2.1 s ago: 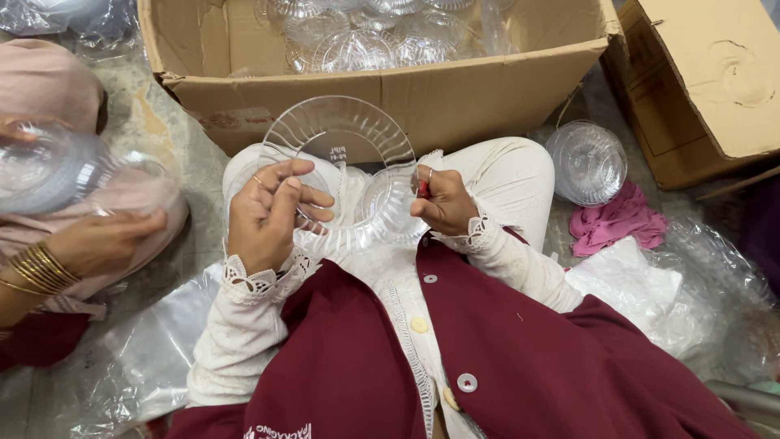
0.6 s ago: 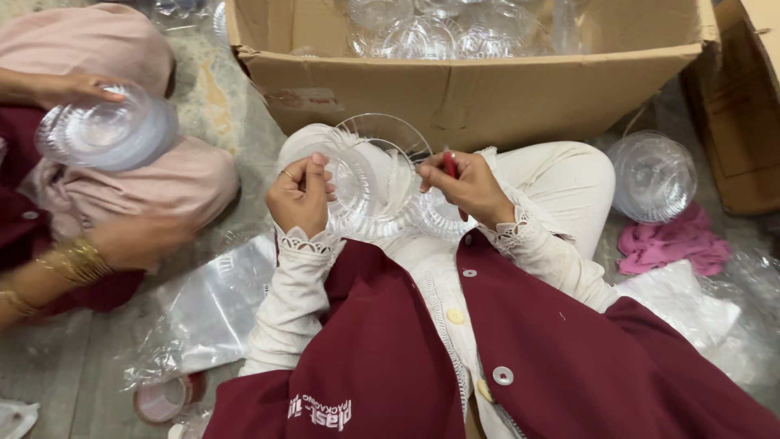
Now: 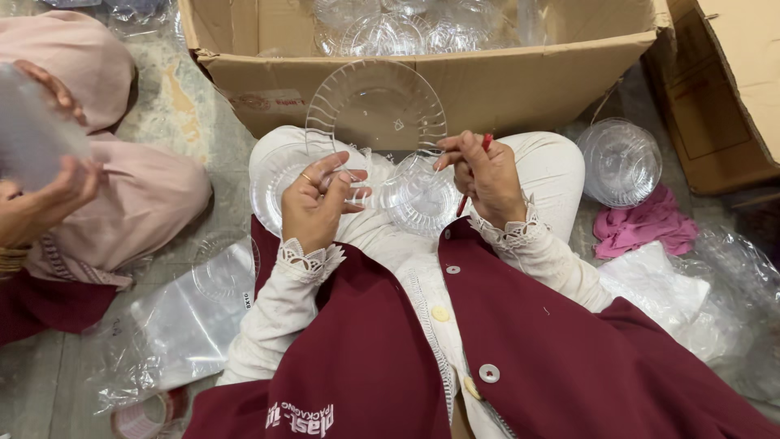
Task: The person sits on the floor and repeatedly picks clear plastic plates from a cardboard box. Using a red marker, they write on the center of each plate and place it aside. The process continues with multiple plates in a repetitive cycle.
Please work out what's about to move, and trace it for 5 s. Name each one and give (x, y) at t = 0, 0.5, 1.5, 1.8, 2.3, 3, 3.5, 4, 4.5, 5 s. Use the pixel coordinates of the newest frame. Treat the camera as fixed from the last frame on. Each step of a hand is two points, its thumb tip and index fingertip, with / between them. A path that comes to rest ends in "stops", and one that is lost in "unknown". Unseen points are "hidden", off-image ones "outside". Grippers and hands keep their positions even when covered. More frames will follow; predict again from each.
red-handled cutter: (480, 159) (478, 152) (465, 167) (453, 170) (443, 176) (437, 177) (474, 114) (433, 179) (496, 161) (388, 174)
clear ribbed plastic plate: (375, 129) (382, 139) (372, 140) (373, 143) (366, 135) (345, 121) (377, 133) (363, 133) (435, 163) (429, 192)
left hand: (344, 175)/(347, 157) (346, 182)/(352, 165) (362, 178)/(371, 170) (364, 182)/(372, 175) (364, 176)/(370, 166) (356, 159)/(361, 143) (344, 150)/(360, 147) (336, 150)/(350, 143) (263, 164)/(249, 158) (291, 184)/(249, 184)
right hand: (468, 136)/(445, 146) (461, 149)/(451, 139) (438, 197)/(454, 155) (434, 210)/(446, 169) (423, 200)/(438, 175) (415, 179)/(422, 171) (451, 126)/(451, 112) (409, 201)/(431, 177) (472, 168)/(479, 160) (369, 199)/(379, 171)

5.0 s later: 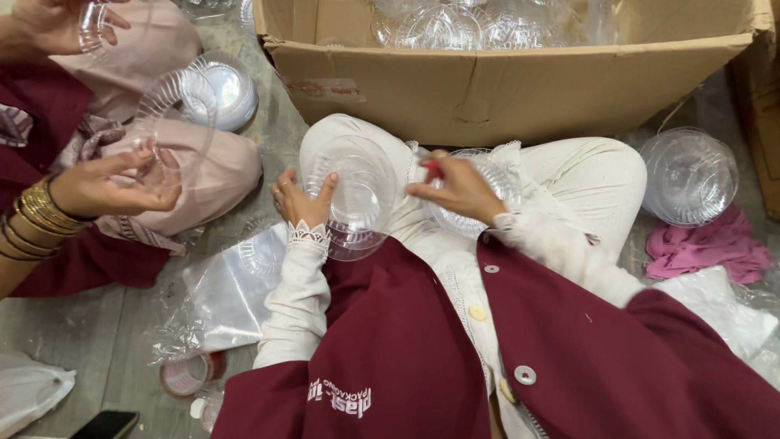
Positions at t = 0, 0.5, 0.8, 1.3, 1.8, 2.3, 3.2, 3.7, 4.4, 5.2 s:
red-handled cutter: (433, 169) (427, 178) (463, 156) (527, 168) (581, 155) (581, 170) (551, 167) (549, 170) (564, 157) (513, 166)
clear ribbed plastic plate: (350, 193) (370, 196) (380, 189) (438, 139) (520, 91) (497, 140) (472, 167) (469, 160) (476, 155) (423, 162)
clear ribbed plastic plate: (350, 196) (370, 199) (378, 192) (433, 149) (347, 117) (391, 135) (462, 187) (456, 184) (457, 198) (418, 169)
left hand: (336, 171)/(297, 168) (341, 179)/(338, 185) (331, 202)/(331, 194) (382, 166)/(385, 156) (297, 138)/(308, 137) (354, 158)/(347, 127) (443, 180)/(439, 187) (431, 172)/(432, 181) (433, 181)/(435, 176) (363, 139)/(380, 136)
right hand: (411, 193)/(423, 165) (413, 186)/(433, 189) (444, 161)/(445, 164) (503, 154)/(503, 153) (565, 130)/(563, 127) (555, 157)/(552, 157) (525, 152)/(519, 164) (527, 158)/(515, 171) (547, 138)/(535, 153) (485, 159)/(481, 165)

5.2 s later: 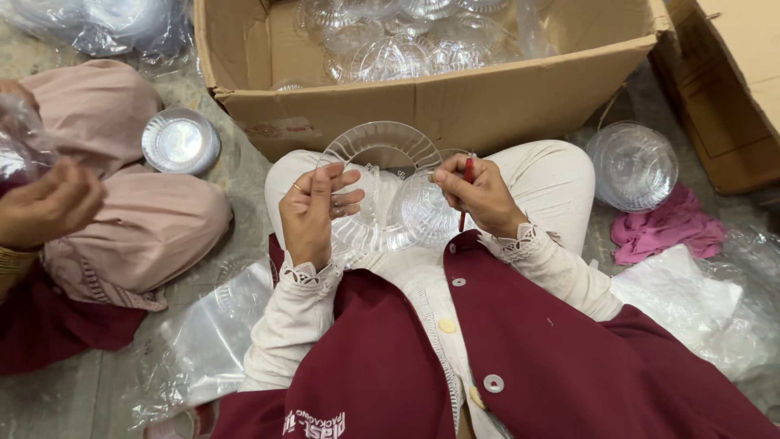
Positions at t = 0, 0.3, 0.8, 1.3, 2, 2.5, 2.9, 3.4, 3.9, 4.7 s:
red-handled cutter: (467, 178) (478, 170) (487, 168) (541, 164) (444, 172) (500, 158) (466, 166) (460, 158) (448, 168) (444, 175)
clear ribbed plastic plate: (381, 185) (406, 120) (411, 134) (471, 119) (382, 205) (424, 138) (363, 166) (372, 195) (376, 211) (362, 188)
clear ribbed plastic plate: (378, 193) (336, 219) (331, 224) (329, 221) (354, 239) (315, 217) stops
left hand: (320, 171)/(338, 166) (358, 180)/(364, 163) (356, 185)/(363, 180) (296, 211)/(294, 211) (349, 217)/(348, 208) (300, 197)/(257, 184) (333, 184)/(341, 168) (337, 197)/(351, 185) (338, 204)/(355, 197) (325, 191)/(338, 180)
right hand: (440, 175)/(437, 181) (454, 156)/(456, 160) (466, 156)/(463, 162) (521, 149)/(518, 154) (417, 176)/(421, 178) (477, 141)/(479, 146) (477, 149)/(452, 149) (448, 207)/(453, 157) (459, 238)/(449, 171) (437, 223)/(452, 180)

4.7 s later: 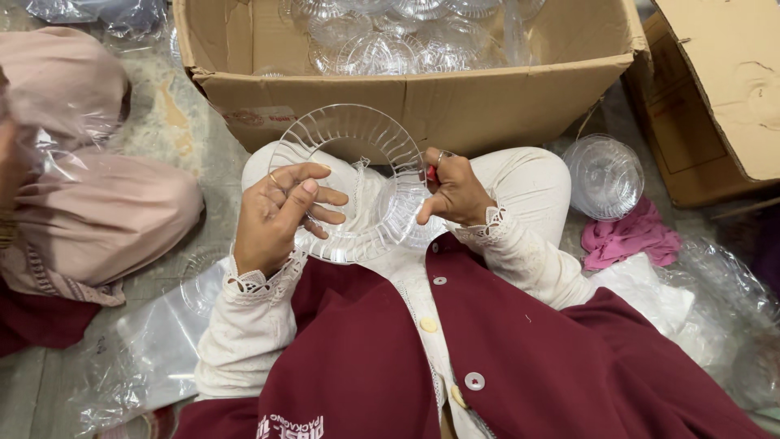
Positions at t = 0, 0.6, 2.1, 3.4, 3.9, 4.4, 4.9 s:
red-handled cutter: (431, 174) (420, 172) (420, 175) (460, 180) (471, 171) (456, 164) (441, 179)
clear ribbed plastic plate: (349, 183) (338, 175) (346, 151) (379, 190) (377, 192) (360, 150) (361, 156)
left hand: (311, 183)/(324, 173) (304, 177)/(316, 166) (337, 177)/(332, 162) (339, 186)/(351, 183) (335, 178)/(350, 178) (353, 181)/(364, 172) (353, 184)/(365, 179)
right hand: (423, 222)/(439, 180) (406, 215)/(424, 176) (391, 212)/(419, 172) (451, 231)/(459, 184) (454, 176)/(446, 174) (424, 194)/(441, 158) (430, 207)/(439, 180)

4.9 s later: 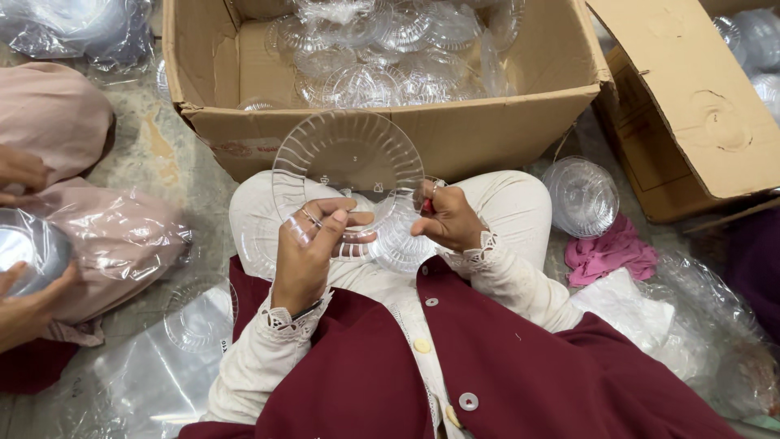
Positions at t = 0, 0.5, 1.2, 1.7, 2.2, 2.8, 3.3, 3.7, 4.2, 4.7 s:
red-handled cutter: (427, 205) (436, 192) (425, 197) (412, 205) (382, 227) (410, 213) (458, 198) (428, 217) (423, 217) (434, 196)
clear ribbed plastic plate: (349, 185) (358, 200) (333, 169) (335, 164) (334, 159) (354, 153) (387, 180) (373, 169) (345, 176) (360, 188)
left hand: (341, 214)/(352, 207) (339, 226)/(352, 221) (331, 201)/(339, 191) (342, 199)/(348, 187) (344, 192)/(347, 179) (356, 201)/(347, 177) (304, 196)/(325, 195) (371, 225)/(363, 202) (351, 214)/(355, 199) (353, 218)/(363, 208)
right hand: (417, 233)/(425, 205) (433, 238)/(443, 194) (399, 234)/(427, 203) (384, 229)/(413, 207) (366, 241)/(384, 221) (391, 202)/(393, 204) (434, 189)/(431, 187) (408, 209)/(410, 210) (406, 208)/(405, 212) (412, 241)/(427, 194)

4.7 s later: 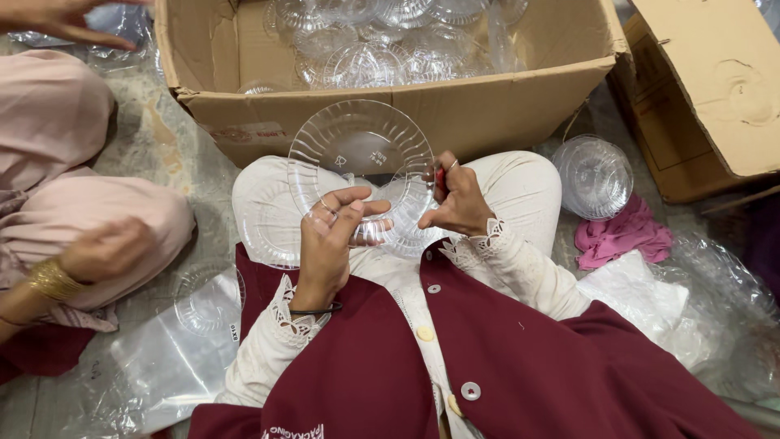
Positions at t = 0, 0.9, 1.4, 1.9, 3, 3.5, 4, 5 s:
red-handled cutter: (439, 179) (423, 188) (417, 193) (410, 198) (391, 194) (447, 169) (433, 179) (417, 184)
clear ribbed plastic plate: (362, 172) (345, 163) (340, 161) (337, 159) (332, 142) (352, 147) (351, 155) (338, 148)
left hand: (355, 203)/(366, 193) (351, 196)/(358, 183) (350, 197)/(354, 184) (350, 194)/(353, 180) (347, 173)/(353, 165) (329, 176)/(344, 174) stops
right hand: (416, 225)/(432, 178) (401, 221)/(422, 187) (395, 221)/(419, 192) (384, 221)/(412, 199) (377, 198)/(391, 196) (428, 173)/(428, 170) (412, 220)/(432, 180) (394, 210)/(420, 182)

